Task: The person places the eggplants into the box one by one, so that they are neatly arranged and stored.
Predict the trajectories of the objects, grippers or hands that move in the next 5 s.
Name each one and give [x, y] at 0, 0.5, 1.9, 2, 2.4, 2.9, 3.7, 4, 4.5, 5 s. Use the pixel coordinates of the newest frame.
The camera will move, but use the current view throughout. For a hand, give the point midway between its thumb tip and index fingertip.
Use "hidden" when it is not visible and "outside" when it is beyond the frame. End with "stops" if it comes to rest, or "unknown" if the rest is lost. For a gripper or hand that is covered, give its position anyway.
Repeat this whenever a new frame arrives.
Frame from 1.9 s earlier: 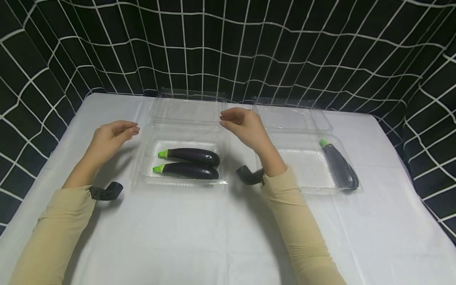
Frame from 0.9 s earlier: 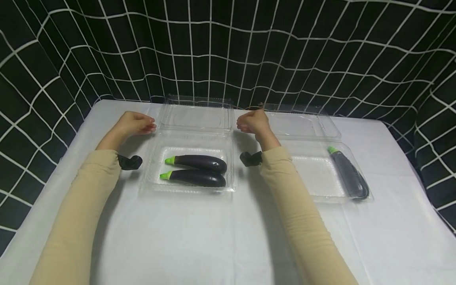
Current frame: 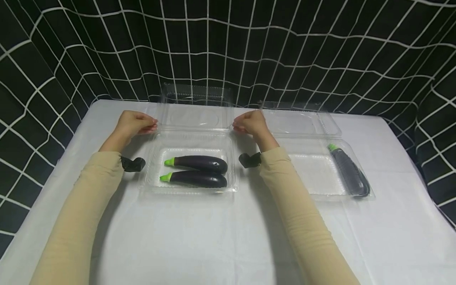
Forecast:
clear plastic clamshell box: [192, 142] [192, 135] [193, 134] [193, 134] [194, 135] [193, 136] [193, 141] [192, 145] [192, 151] [192, 154]
left hand: [173, 124] [171, 123] [171, 125] [171, 125] [171, 126] [159, 106] [153, 96] [150, 105] [150, 122] [152, 143]
right hand: [244, 124] [244, 122] [253, 94] [255, 91] [259, 86] [258, 89] [259, 99] [259, 108] [260, 123] [259, 146]

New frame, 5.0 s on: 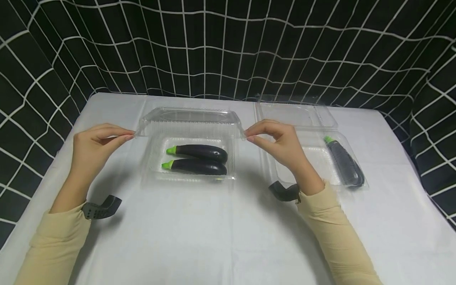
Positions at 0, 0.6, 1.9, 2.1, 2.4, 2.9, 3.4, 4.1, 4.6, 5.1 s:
clear plastic clamshell box: [190, 145] [190, 143] [192, 144] [192, 143] [191, 144] [190, 144] [188, 143] [179, 136] [175, 133] [175, 134]
left hand: [150, 135] [152, 151] [160, 162] [164, 165] [164, 167] [162, 168] [160, 166] [150, 157] [146, 153] [133, 148]
right hand: [256, 138] [251, 157] [248, 166] [247, 166] [247, 165] [246, 165] [244, 163] [233, 156] [230, 153] [241, 150]

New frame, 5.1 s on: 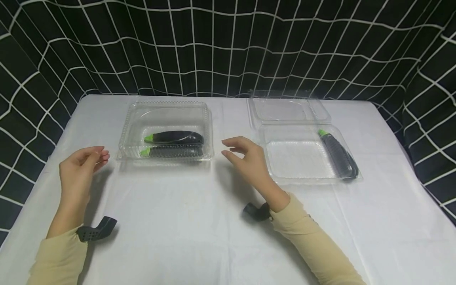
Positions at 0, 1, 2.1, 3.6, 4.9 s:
purple eggplant with green stem: [339, 154] [339, 154] [339, 154] [338, 155] [355, 144]
left hand: [126, 149] [250, 156] [275, 147] [260, 151] unknown
right hand: [234, 147] [312, 135] [357, 151] [345, 155] [359, 149]

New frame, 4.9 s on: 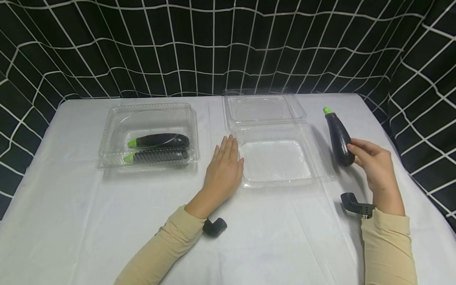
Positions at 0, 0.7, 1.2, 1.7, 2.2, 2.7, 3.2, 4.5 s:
purple eggplant with green stem: [340, 139] [335, 134] [325, 133] [307, 133] [293, 145] [282, 156] [279, 163] [278, 161]
right hand: [346, 143] [342, 139] [335, 138] [320, 137] [307, 143] [296, 153] [291, 159] [304, 141]

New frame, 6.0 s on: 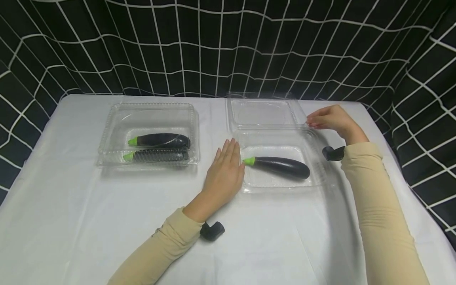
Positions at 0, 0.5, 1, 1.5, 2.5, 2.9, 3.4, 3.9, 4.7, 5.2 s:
clear plastic clamshell box: [274, 142] [274, 142] [274, 136] [277, 129] [284, 135] [283, 134] [283, 135] [280, 137] [275, 134] [272, 137]
right hand: [312, 121] [311, 122] [313, 122] [316, 120] [321, 127] [322, 127] [321, 126] [329, 112] [346, 86] [347, 100]

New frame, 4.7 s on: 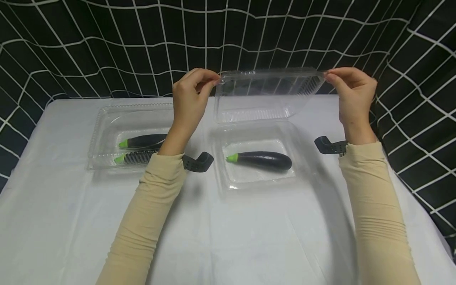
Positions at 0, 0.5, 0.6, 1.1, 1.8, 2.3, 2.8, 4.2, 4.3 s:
clear plastic clamshell box: [261, 128] [259, 131] [259, 133] [262, 142] stops
left hand: [229, 85] [227, 99] [227, 103] [229, 127] [230, 152] [232, 163] [232, 168] [236, 170] [236, 170]
right hand: [329, 79] [331, 93] [332, 98] [332, 124] [326, 151] [322, 159] [318, 161] stops

